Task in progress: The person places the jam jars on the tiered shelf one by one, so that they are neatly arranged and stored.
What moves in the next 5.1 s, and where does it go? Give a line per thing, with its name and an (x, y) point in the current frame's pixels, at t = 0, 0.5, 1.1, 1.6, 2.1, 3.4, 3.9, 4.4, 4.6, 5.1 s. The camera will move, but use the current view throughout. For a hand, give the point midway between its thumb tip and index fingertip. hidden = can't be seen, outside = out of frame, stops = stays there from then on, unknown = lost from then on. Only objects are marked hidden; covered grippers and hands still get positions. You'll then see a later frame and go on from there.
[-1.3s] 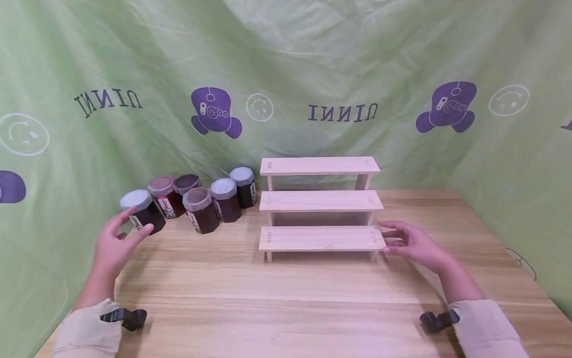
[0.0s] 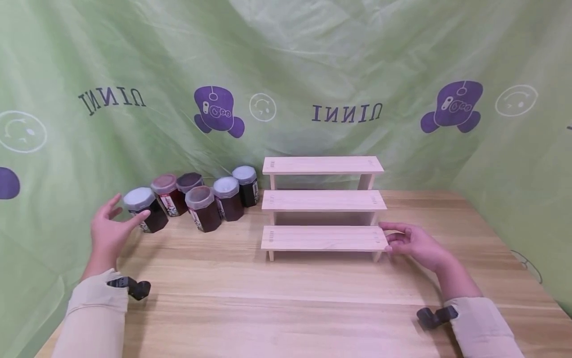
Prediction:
dark jam jar with white lid: (147, 210) (147, 210) (148, 211) (152, 216) (156, 218) (166, 225) (177, 223) (197, 219) (206, 218) (225, 216)
left hand: (129, 203) (133, 200) (134, 203) (139, 208) (142, 210) (152, 216) (163, 214) (187, 210) (195, 208) (217, 206)

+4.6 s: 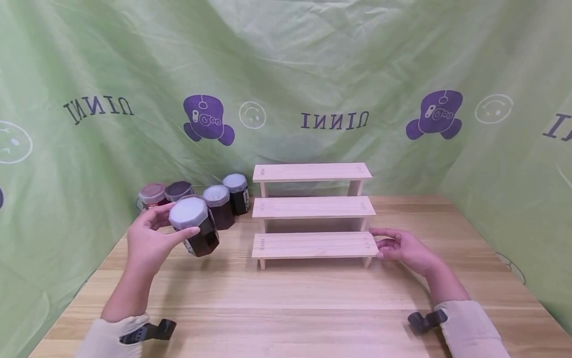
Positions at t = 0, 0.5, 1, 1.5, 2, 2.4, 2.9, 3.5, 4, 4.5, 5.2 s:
dark jam jar with white lid: (195, 226) (215, 223) (235, 222) (258, 221) (274, 219) (288, 215) (302, 203) (317, 184) (329, 171) (337, 164) (341, 155)
left hand: (184, 216) (206, 214) (227, 212) (250, 210) (269, 207) (284, 201) (299, 188) (315, 168) (328, 154) (338, 147) (341, 139)

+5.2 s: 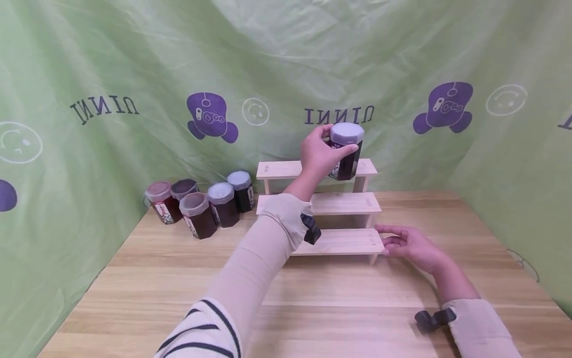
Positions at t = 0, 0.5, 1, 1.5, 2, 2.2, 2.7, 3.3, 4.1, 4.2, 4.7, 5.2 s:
left hand: (345, 134) (345, 131) (345, 130) (340, 139) (330, 151) (329, 156) (325, 170) (312, 185) (274, 196) (270, 197) (246, 202) (225, 206)

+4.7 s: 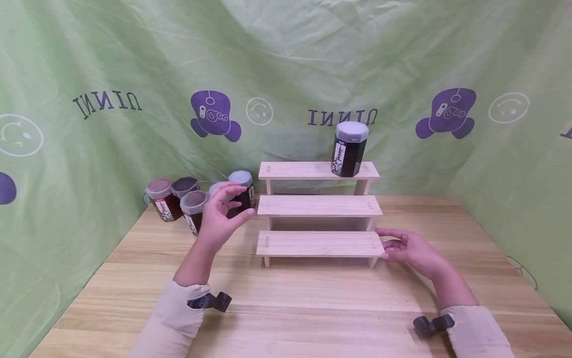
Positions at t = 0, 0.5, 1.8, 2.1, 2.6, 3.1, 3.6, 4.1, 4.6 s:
left hand: (248, 201) (227, 205) (186, 204) (185, 203) (191, 203) (192, 205) (192, 207) (193, 209) (196, 210)

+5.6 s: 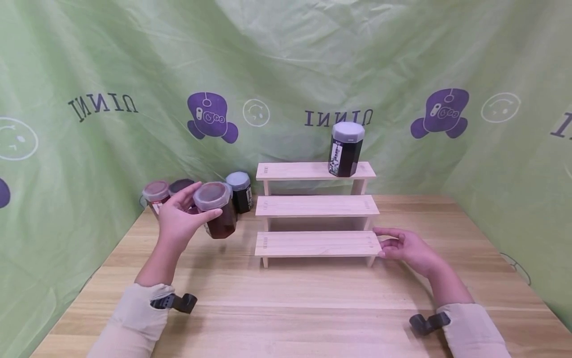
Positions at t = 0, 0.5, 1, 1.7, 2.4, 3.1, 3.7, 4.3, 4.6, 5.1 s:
dark red jam jar with translucent lid: (215, 210) (223, 200) (233, 193) (252, 177) (268, 164) (276, 155) (279, 150) stops
left hand: (208, 196) (216, 185) (228, 177) (247, 158) (266, 144) (274, 136) (277, 132) (276, 133) (272, 143) (267, 157)

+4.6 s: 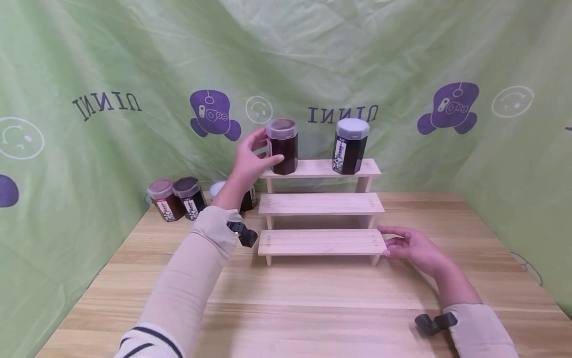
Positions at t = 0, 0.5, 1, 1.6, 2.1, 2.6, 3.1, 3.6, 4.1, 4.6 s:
left hand: (274, 141) (270, 155) (266, 167) (251, 178) (233, 187) (214, 191) (206, 191) (207, 193) (212, 194) (217, 196)

